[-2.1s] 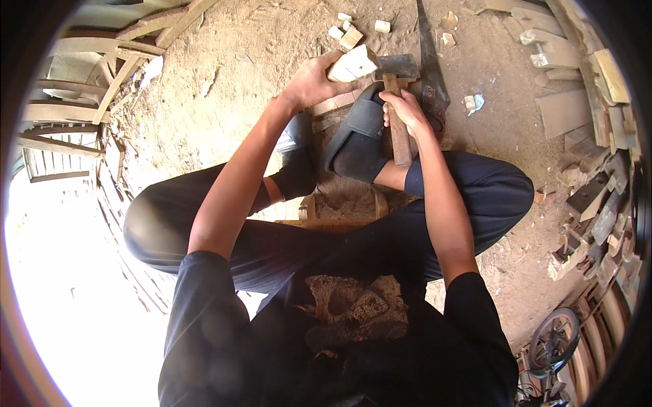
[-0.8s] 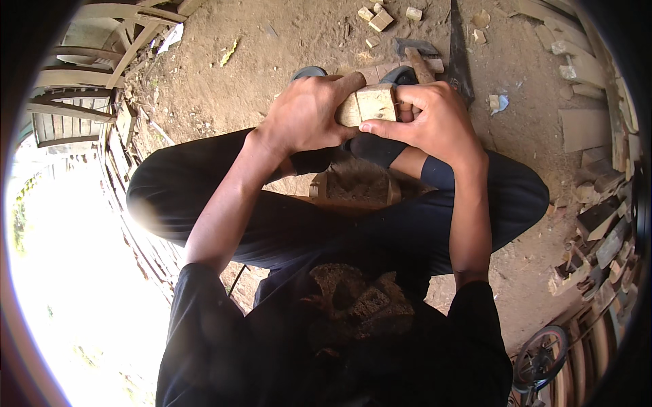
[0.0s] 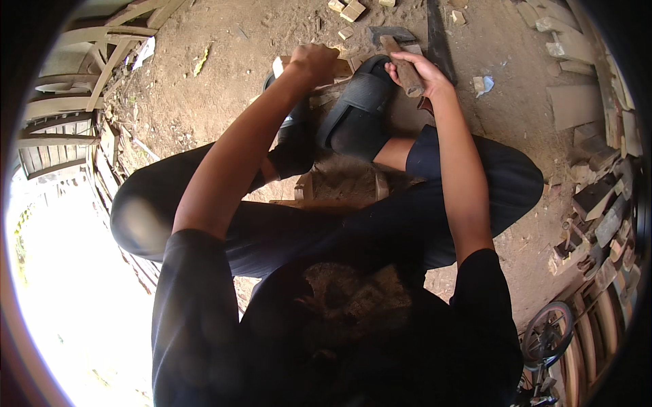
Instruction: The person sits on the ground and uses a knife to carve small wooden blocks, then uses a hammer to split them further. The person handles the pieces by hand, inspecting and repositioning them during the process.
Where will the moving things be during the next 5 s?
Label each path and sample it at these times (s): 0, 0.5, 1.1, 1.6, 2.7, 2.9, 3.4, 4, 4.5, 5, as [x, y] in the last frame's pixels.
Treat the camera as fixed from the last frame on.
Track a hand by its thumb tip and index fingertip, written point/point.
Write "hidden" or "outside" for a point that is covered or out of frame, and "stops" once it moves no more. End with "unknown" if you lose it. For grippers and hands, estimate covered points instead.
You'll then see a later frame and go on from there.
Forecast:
notched wooden block: [334, 67] [369, 41] [391, 35] [402, 32] [302, 45] [305, 54] [308, 73] [311, 68] stops
hatchet with wooden handle: [400, 59] [421, 59] [456, 86] [453, 93] [400, 89] [397, 89] [391, 74] [350, 43] [348, 48] [349, 50]
left hand: [329, 74]/[326, 60] [356, 53]/[354, 41] [392, 45]/[384, 29] [407, 36]/[392, 23] [298, 53]/[293, 34] [295, 62]/[298, 40] [300, 86]/[306, 66] [300, 81]/[311, 59] [299, 86]/[311, 64] [298, 86]/[311, 62]
right hand: [391, 53]/[390, 58] [405, 62]/[412, 62] [443, 94]/[444, 95] [438, 97]/[438, 102] [389, 101]/[391, 98] [386, 102]/[388, 99] [383, 94]/[397, 78] [372, 61]/[365, 41] [374, 65]/[369, 50] [376, 66]/[369, 51]

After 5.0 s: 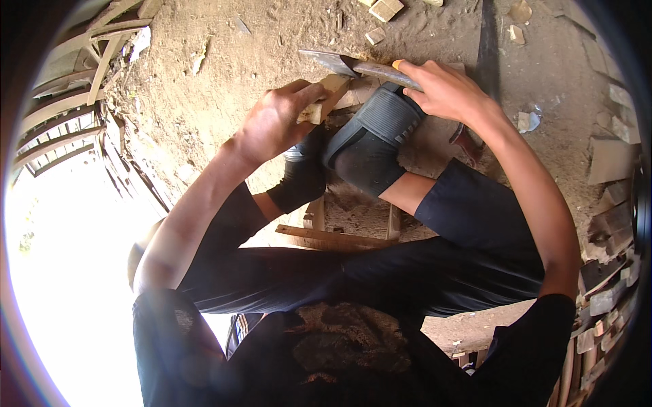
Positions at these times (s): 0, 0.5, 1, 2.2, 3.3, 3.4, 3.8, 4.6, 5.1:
notched wooden block: [325, 98] [325, 95] [324, 97] [323, 100] [310, 83] [305, 72] [281, 127] [335, 293] [349, 300]
hatchet with wooden handle: [377, 70] [382, 67] [375, 65] [371, 67] [378, 65] [394, 61] [435, 88] [417, 257] [417, 257]
left hand: [307, 119]/[325, 90] [308, 118]/[324, 91] [308, 116]/[325, 92] [305, 121]/[324, 95] [306, 93]/[308, 75] [295, 69]/[285, 64] [232, 140]/[238, 111] [305, 305]/[298, 319] outside
right hand: [409, 93]/[402, 68] [406, 93]/[403, 68] [403, 91]/[400, 67] [409, 86]/[395, 63] [391, 88]/[395, 61] [396, 84]/[403, 59] [423, 104]/[428, 98] [353, 326]/[363, 282] [373, 322]/[388, 269]

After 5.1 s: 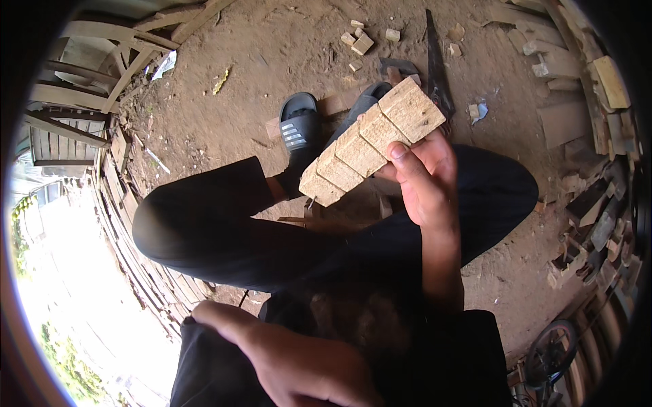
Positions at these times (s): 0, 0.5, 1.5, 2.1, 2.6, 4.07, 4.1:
notched wooden block: [369, 140] [367, 152] [357, 147] [349, 158] [345, 150] [342, 100] [342, 97]
hatchet with wooden handle: [397, 73] [397, 73] [397, 73] [397, 73] [402, 86] [410, 99] [409, 95]
left hand: outside/[366, 388] outside/[361, 390] [371, 182]/[361, 129] [362, 179]/[353, 144] [360, 177]/[342, 136] [349, 117]/[336, 93] [349, 115]/[335, 91]
right hand: [391, 148]/[389, 107] [385, 154]/[383, 112] [355, 183]/[366, 113] [361, 178]/[356, 125] [395, 101]/[407, 82] [401, 106]/[411, 96] [401, 105]/[409, 98]

